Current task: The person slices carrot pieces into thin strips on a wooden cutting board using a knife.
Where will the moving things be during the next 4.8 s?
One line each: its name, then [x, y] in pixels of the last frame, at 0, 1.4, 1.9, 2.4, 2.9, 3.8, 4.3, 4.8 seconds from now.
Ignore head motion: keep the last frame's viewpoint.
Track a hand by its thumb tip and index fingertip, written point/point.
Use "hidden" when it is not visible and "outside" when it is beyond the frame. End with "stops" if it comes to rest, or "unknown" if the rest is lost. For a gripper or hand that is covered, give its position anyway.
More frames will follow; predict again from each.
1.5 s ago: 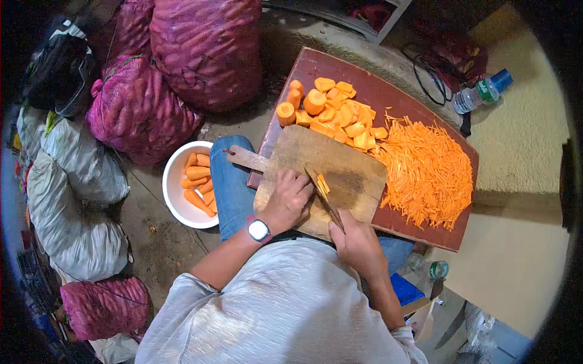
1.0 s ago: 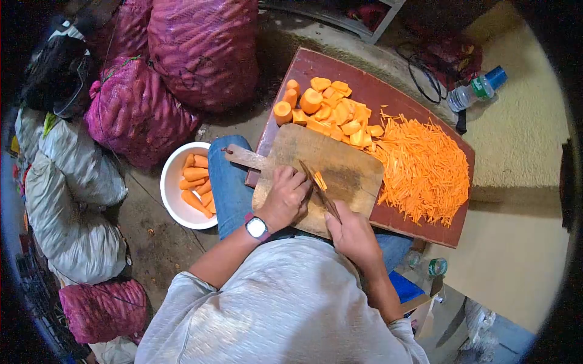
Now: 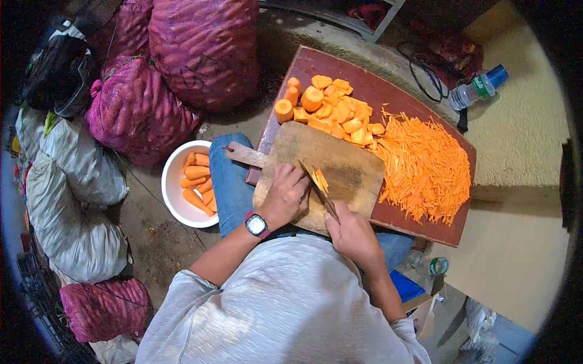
kitchen knife with wooden handle: [320, 191] [380, 179] [374, 180] [372, 180] [366, 193] [341, 213] [335, 203] [329, 192]
left hand: [305, 191]/[307, 184] [308, 186]/[307, 184] [326, 135]/[329, 117] [326, 119]/[329, 107] [312, 176]/[316, 169] [317, 208]/[325, 193] [319, 207]/[326, 193] [318, 212]/[327, 195]
right hand: [329, 216]/[332, 209] [382, 200]/[386, 194] [370, 203]/[378, 198] [367, 206]/[376, 195] [368, 216]/[371, 206] [344, 244]/[348, 233] [338, 230]/[341, 218] [334, 219]/[337, 209]

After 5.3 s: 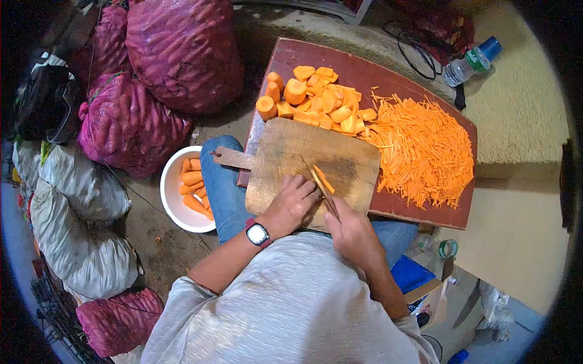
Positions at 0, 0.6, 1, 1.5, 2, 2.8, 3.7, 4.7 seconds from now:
kitchen knife with wooden handle: [322, 188] [325, 197] [325, 198] [321, 190] [323, 198] [324, 204] [319, 193] [318, 195]
right hand: [329, 216]/[332, 205] [332, 224]/[334, 211] [331, 225]/[334, 215] [327, 217]/[331, 205] [329, 227]/[332, 215] [331, 230]/[333, 218] [325, 219]/[327, 206] [326, 224]/[327, 212]

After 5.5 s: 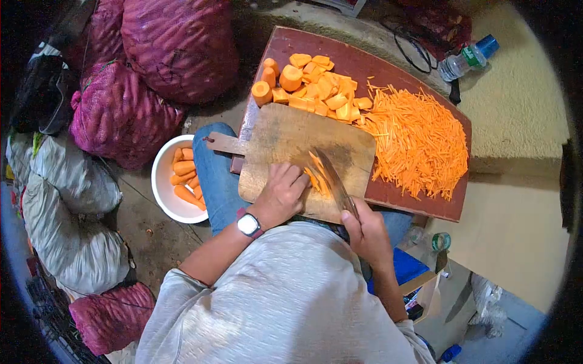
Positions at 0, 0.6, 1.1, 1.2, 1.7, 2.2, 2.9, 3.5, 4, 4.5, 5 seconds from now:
kitchen knife with wooden handle: [335, 185] [329, 184] [337, 196] [341, 194] [341, 192] [333, 184] [329, 193] [403, 152] [367, 163] stops
left hand: [303, 192]/[308, 178] [313, 198]/[319, 184] [315, 195]/[320, 182] [315, 193]/[321, 179] [315, 191]/[321, 175] [316, 191]/[322, 174] [296, 169]/[298, 161] [294, 171]/[295, 162] [309, 158]/[309, 150] [334, 108]/[337, 100] [333, 113]/[335, 106]
right hand: [344, 214]/[344, 201] [334, 208]/[338, 200] [345, 224]/[346, 216] [347, 221]/[348, 212] [351, 219]/[352, 213] [344, 208]/[345, 204] [341, 220]/[341, 216] [407, 167]/[403, 168] [373, 186]/[374, 177] [366, 186]/[370, 182] [365, 186]/[369, 180]

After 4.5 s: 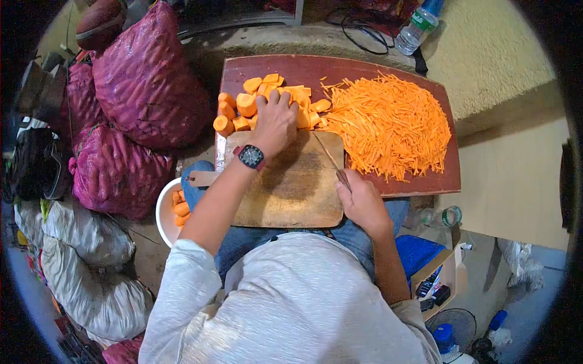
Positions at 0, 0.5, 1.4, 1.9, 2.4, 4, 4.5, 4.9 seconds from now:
kitchen knife with wooden handle: [332, 161] [330, 159] [309, 169] [317, 178] [317, 178] [313, 170] [304, 182] [298, 194]
orange carrot piece: [292, 113] [292, 113] [292, 113] [292, 113] [292, 113] [292, 113] [288, 181] [287, 179]
thin carrot slice: hidden hidden [318, 163] [330, 165] hidden hidden hidden hidden
left hand: [290, 120]/[291, 111] [292, 125]/[292, 118] [294, 184]/[299, 169] [297, 184]/[297, 171] [297, 183]/[296, 172] [356, 255]/[369, 212] [285, 196]/[282, 181] [284, 197]/[282, 183]
right hand: [337, 185]/[343, 179] [336, 184]/[341, 178] [318, 202]/[321, 185] [340, 151]/[337, 146] [357, 150]/[353, 143] [324, 205]/[324, 186] [321, 210]/[315, 181] [312, 219]/[309, 197]

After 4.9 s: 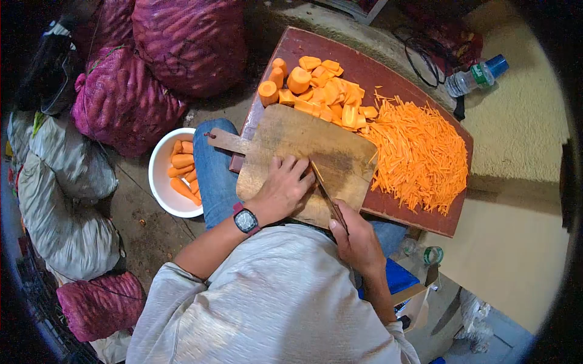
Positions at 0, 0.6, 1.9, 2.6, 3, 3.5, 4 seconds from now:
kitchen knife with wooden handle: [327, 193] [324, 187] [315, 179] [312, 174] [314, 182] stops
right hand: [334, 223]/[337, 200] [331, 217]/[333, 196] [324, 208]/[323, 191] stops

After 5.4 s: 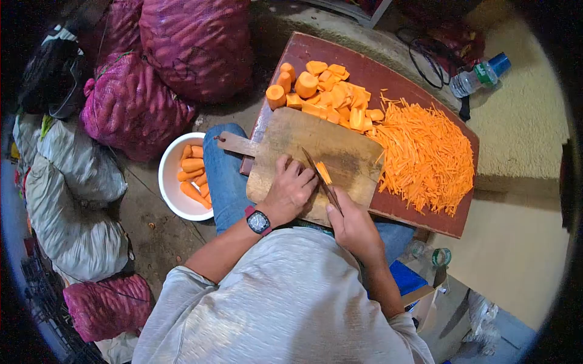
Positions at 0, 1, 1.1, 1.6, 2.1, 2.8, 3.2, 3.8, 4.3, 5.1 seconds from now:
kitchen knife with wooden handle: [322, 181] [397, 165] [374, 169] [380, 173] [381, 173] [348, 178] [329, 195] [317, 178] [314, 175] [310, 177]
orange carrot piece: [357, 119] [357, 119] [357, 119] hidden hidden [314, 175] [314, 177] [316, 172] stops
left hand: [310, 190]/[315, 178] [308, 177]/[308, 174] [309, 175]/[309, 173] [351, 130]/[363, 114] [359, 120]/[363, 114] [310, 184]/[312, 169] [309, 191]/[313, 177] [306, 192]/[314, 176] [303, 191]/[312, 176] [299, 192]/[307, 178]
right hand: [330, 206]/[330, 190] [397, 190]/[396, 181] [380, 193]/[382, 179] [380, 191]/[378, 187] [384, 191]/[380, 184] [356, 205]/[356, 192] [338, 224]/[340, 212] [327, 208]/[329, 195] [325, 204]/[326, 190] [321, 205]/[321, 190]

